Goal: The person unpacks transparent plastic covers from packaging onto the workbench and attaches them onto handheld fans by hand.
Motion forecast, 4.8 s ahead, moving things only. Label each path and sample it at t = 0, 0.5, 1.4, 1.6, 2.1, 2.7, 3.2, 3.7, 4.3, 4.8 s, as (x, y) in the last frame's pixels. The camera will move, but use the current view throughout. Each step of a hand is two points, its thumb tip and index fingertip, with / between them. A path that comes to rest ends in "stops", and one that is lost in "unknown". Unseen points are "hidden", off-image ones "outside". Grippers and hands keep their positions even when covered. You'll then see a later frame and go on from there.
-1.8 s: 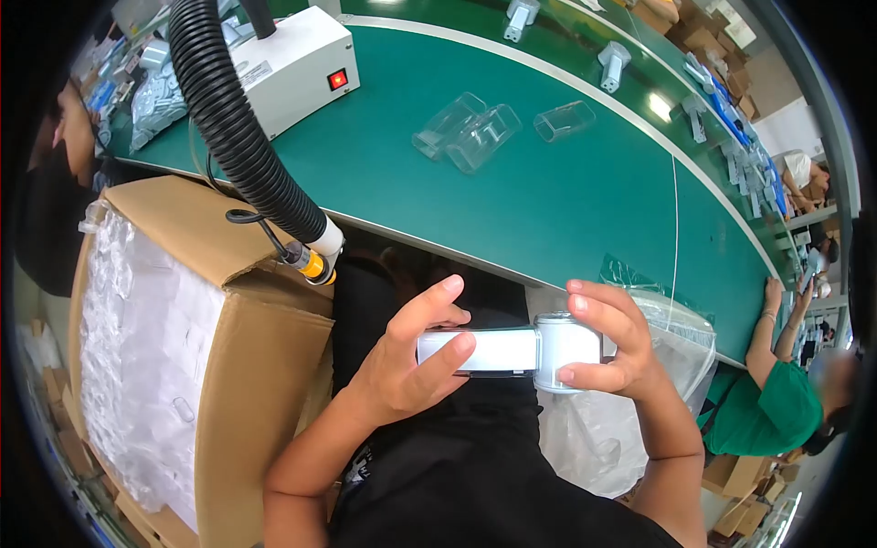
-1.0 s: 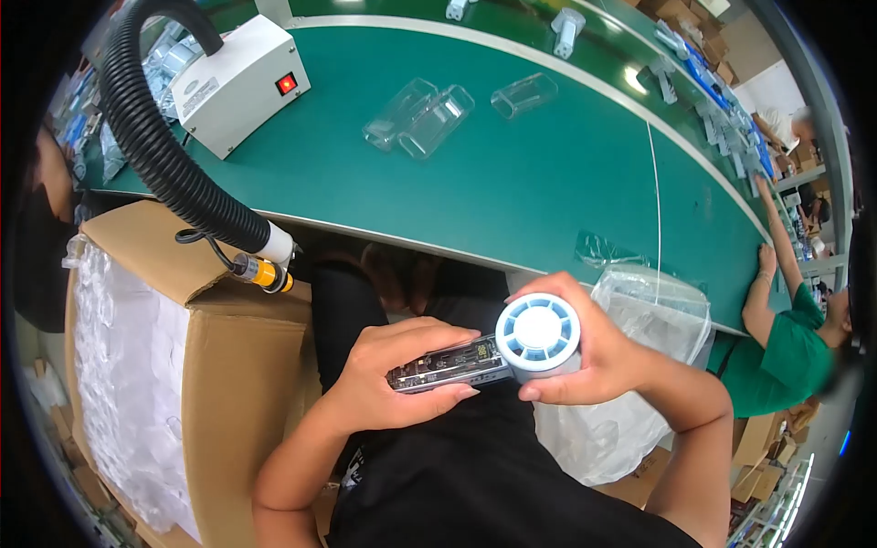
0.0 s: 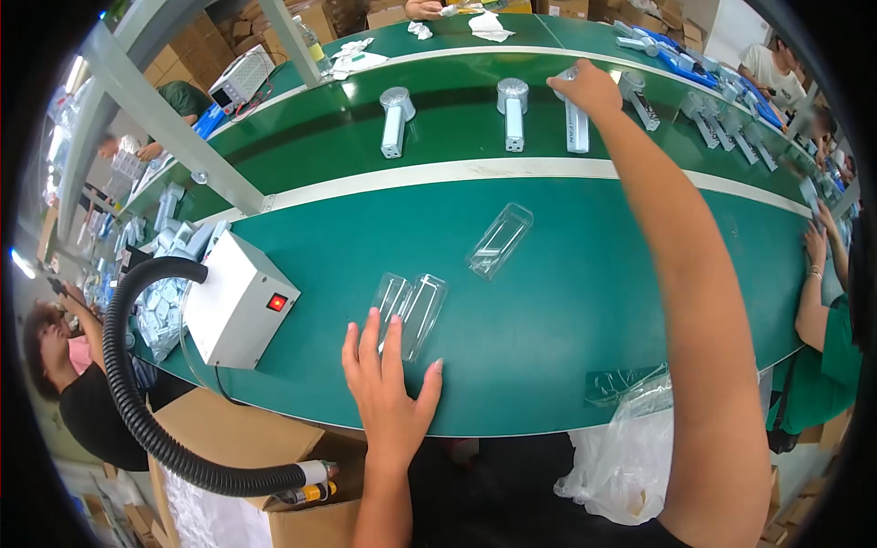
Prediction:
light blue handheld fan: (575, 115) (555, 117) (544, 105) (539, 102) (509, 121) stops
left hand: (428, 368)/(398, 322) (424, 370)/(402, 324) (421, 370)/(389, 333) (421, 371)/(391, 333) (418, 373)/(388, 338) (427, 395)/(371, 361) outside outside outside outside
right hand: (550, 85)/(573, 68) (563, 139)/(559, 100) (548, 149)/(547, 147) (543, 149)/(545, 146) (575, 187)/(566, 154) (590, 183)/(583, 162) (481, 302)/(448, 265) (452, 473)/(432, 465) outside outside

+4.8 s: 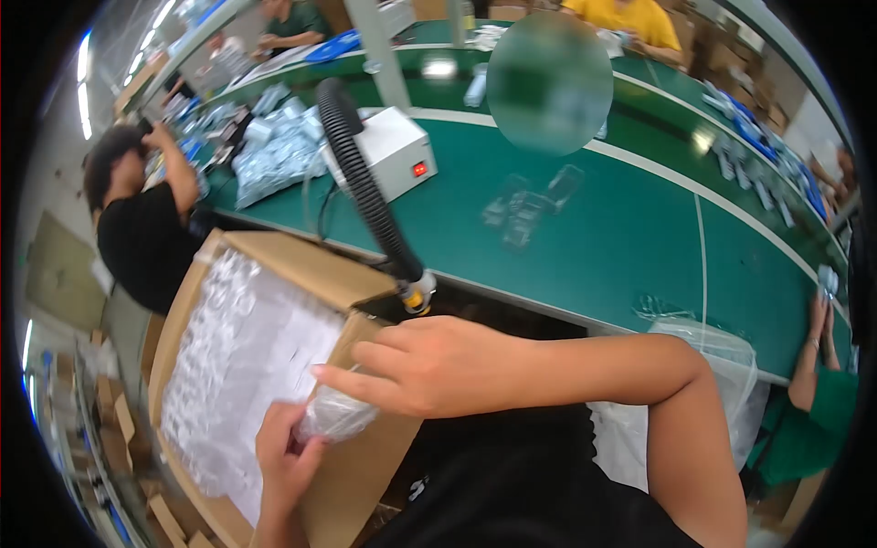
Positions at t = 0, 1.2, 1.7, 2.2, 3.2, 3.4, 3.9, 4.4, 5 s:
transparent plastic cover: (333, 408) (551, 245) stops
small clear plastic wrapper: (337, 407) hidden hidden hidden hidden hidden (525, 428) (525, 428) (423, 338)
bundle of wrapped transparent covers: hidden hidden hidden hidden hidden (218, 335) (198, 353) (210, 350) (212, 344)

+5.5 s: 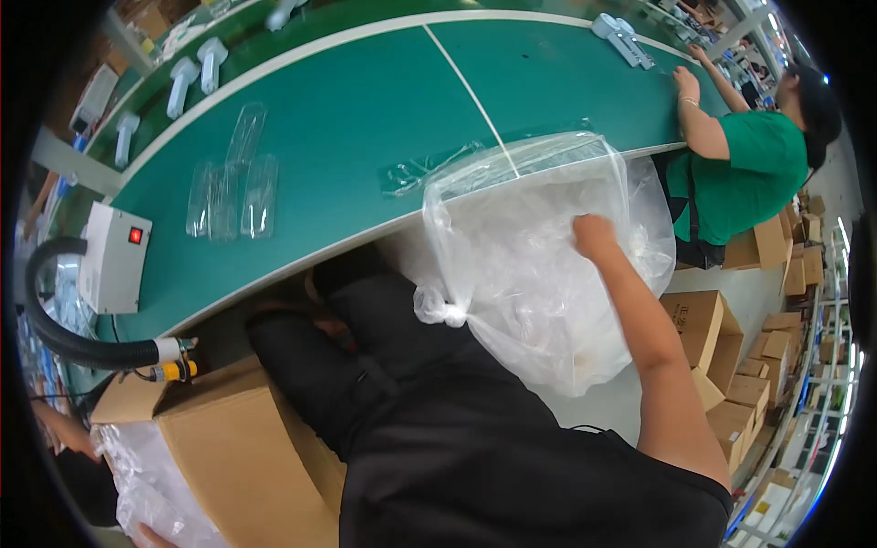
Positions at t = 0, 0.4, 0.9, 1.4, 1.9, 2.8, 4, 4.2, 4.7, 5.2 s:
bundle of wrapped transparent covers: (148, 500) (143, 508) hidden (251, 5) (268, 83) (277, 89) (283, 89) (289, 95) (279, 100) (313, 101)
bunch of empty clear plastic wrappers: hidden hidden hidden hidden (348, 97) (375, 62) (349, 55) (354, 67) outside (365, 44)
right hand: (570, 240)/(569, 231) (566, 214)/(561, 221) (413, 268)/(378, 263) (336, 50)/(331, 49) (370, 86)/(361, 72) (339, 62)/(344, 67) (321, 44)/(342, 45) (322, 59)/(339, 59) outside (313, 45)/(336, 46)

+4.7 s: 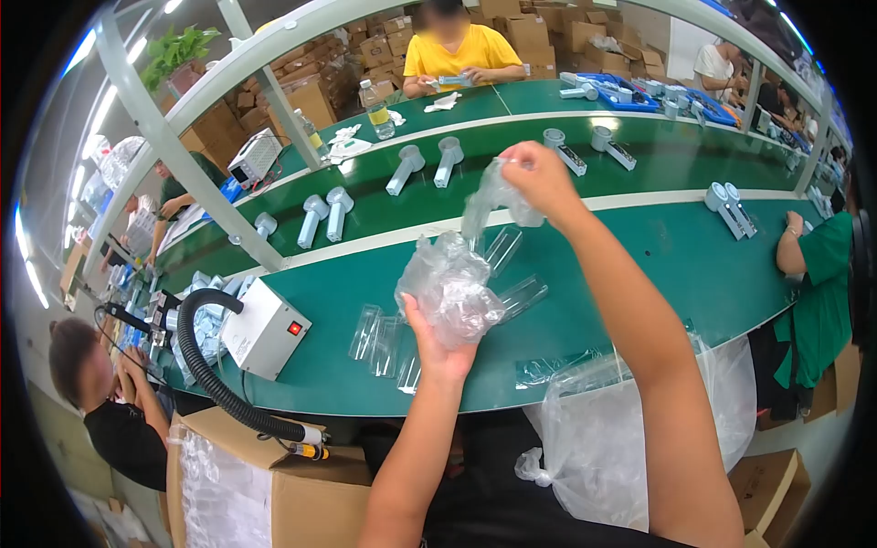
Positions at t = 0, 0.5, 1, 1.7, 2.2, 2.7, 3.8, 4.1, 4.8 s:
bundle of wrapped transparent covers: (449, 289) (476, 296) (475, 317) (481, 334) (474, 335) (474, 333) (465, 334) (481, 345) (480, 362)
bunch of empty clear plastic wrappers: (502, 199) (522, 260) (515, 207) (484, 262) (529, 298) (510, 283) (518, 321) (492, 291) (489, 294)
left hand: (403, 295)/(443, 270) (426, 294)/(459, 280) (426, 308)/(466, 294) (423, 313)/(475, 302) (417, 311)/(458, 295) (422, 316)/(462, 300) (407, 315)/(451, 293) (421, 324)/(445, 307) (431, 325)/(428, 308)
right hand: (501, 174)/(510, 177) (481, 251)/(499, 254) (509, 189)/(519, 187) (454, 238)/(478, 235) (494, 299)/(486, 291) (487, 270)/(494, 267) (472, 311)/(480, 302) (463, 268)/(465, 266) (451, 275)/(459, 263)

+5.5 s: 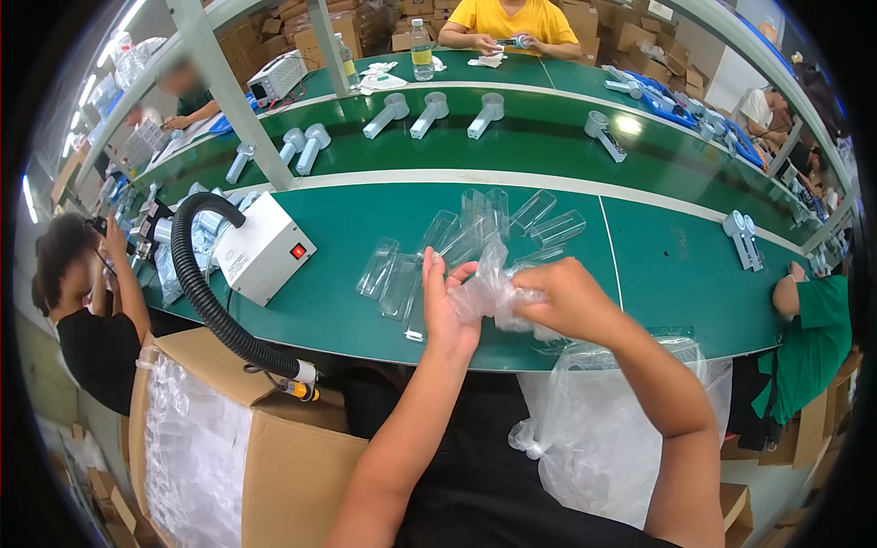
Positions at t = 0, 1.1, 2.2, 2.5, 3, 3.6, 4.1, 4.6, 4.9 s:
light blue handheld fan: (386, 115) (386, 115) (386, 115) (386, 115) (386, 115) (386, 115) (386, 115) (386, 115) (289, 100)
bundle of wrapped transparent covers: (482, 292) (501, 271) (469, 276) (351, 232) (332, 247) (326, 256) stops
bunch of empty clear plastic wrappers: (529, 308) (589, 256) (675, 385) hidden hidden hidden hidden hidden hidden
left hand: (436, 260)/(441, 249) (456, 267)/(440, 254) (451, 273)/(427, 246) (370, 244)/(320, 219) (349, 258)/(314, 224) (339, 260)/(303, 238) (346, 290)/(326, 263) (348, 308)/(349, 276) (355, 309)/(363, 279)
right hand: (517, 301)/(519, 284) (585, 231)/(563, 204) (655, 400)/(647, 392) (591, 424)/(592, 400) (634, 422)/(619, 416) (627, 404)/(621, 413) (633, 410)/(623, 407) (315, 128)/(322, 120) (328, 135)/(333, 130)

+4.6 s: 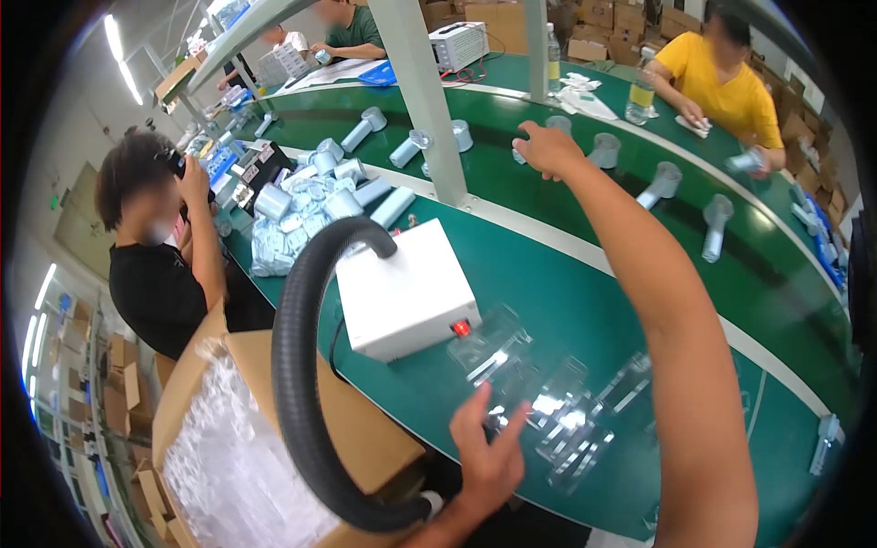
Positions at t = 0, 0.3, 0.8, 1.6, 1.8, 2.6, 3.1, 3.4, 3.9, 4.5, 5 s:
light blue handheld fan: (551, 130) (547, 129) (783, 266) (488, 502) outside (551, 546) outside outside outside outside (783, 295)
transparent plastic cover: (513, 395) (522, 388) (514, 540) (451, 469) (464, 484) outside outside outside outside outside (778, 310)
left hand: (503, 433)/(525, 406) (511, 435)/(538, 412) outside/(483, 520) (452, 468)/(461, 447) (481, 499)/(480, 470) outside outside outside outside outside (549, 456)/(565, 427)
right hand: (516, 145)/(524, 135) (520, 152)/(527, 147) (761, 412)/(754, 328) (447, 518)/(457, 492) outside/(510, 537) outside outside outside outside outside (790, 284)/(801, 265)

